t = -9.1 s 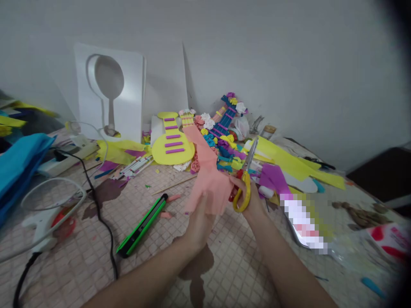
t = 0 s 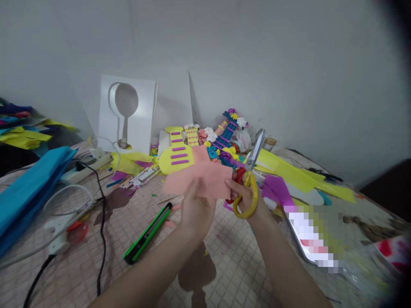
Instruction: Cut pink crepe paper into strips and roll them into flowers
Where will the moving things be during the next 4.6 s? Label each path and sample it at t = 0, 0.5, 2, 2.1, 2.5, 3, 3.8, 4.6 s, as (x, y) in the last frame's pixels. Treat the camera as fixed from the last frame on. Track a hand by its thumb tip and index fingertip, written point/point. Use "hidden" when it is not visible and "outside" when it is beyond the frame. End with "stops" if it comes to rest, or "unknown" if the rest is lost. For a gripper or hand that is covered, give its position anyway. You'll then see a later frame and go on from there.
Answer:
pink crepe paper: (202, 175) (202, 157) (203, 159) stops
yellow and red handled scissors: (247, 175) (241, 197) (217, 208) stops
left hand: (198, 176)/(205, 170) (197, 155)/(203, 147) (202, 159)/(213, 160) (201, 159)/(213, 161) (204, 162)/(215, 160) (204, 161)/(215, 159) stops
right hand: (226, 178)/(233, 179) (221, 205)/(225, 205) (201, 215)/(202, 207) (201, 215)/(202, 206) (204, 221)/(204, 210) (207, 224)/(206, 215) (202, 216)/(203, 211) (203, 208)/(200, 211)

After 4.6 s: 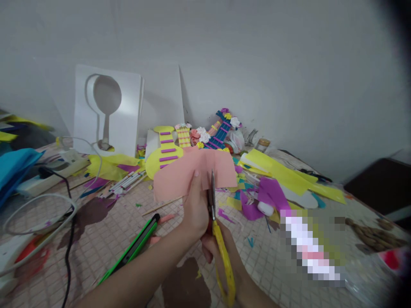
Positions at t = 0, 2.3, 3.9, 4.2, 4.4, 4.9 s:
right hand: (195, 224)/(192, 226) (202, 225)/(198, 232) (201, 239)/(196, 228) stops

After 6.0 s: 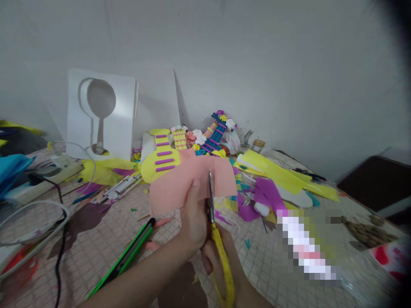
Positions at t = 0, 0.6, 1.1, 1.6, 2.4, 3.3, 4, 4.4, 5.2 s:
yellow and red handled scissors: (213, 226) (213, 226) (213, 225) (213, 225) (214, 224) (217, 222) stops
left hand: (195, 178)/(209, 176) (195, 178)/(210, 175) (194, 178)/(209, 176) (195, 179)/(209, 176) (198, 178)/(216, 175) (201, 180)/(220, 177) (203, 181)/(222, 174) stops
right hand: (196, 237)/(194, 238) (195, 236)/(193, 239) (196, 236)/(197, 241) (196, 230)/(196, 240) (196, 238)/(197, 239) (208, 246)/(211, 254) (208, 240)/(211, 242) (206, 236)/(209, 243) (206, 236)/(211, 248)

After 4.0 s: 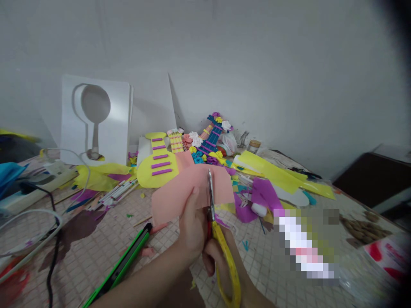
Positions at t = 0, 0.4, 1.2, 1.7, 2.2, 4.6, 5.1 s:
pink crepe paper: (192, 183) (192, 183) (191, 184) (191, 184) (190, 183) (131, 281) (201, 214)
yellow and red handled scissors: (214, 223) (213, 224) (214, 222) (213, 222) (213, 223) (206, 208) (311, 164)
right hand: (204, 244)/(207, 246) (202, 240)/(205, 247) (202, 241)/(207, 252) (199, 240)/(206, 243) (197, 240)/(204, 247) (196, 187)/(190, 193) (268, 161)/(276, 164)

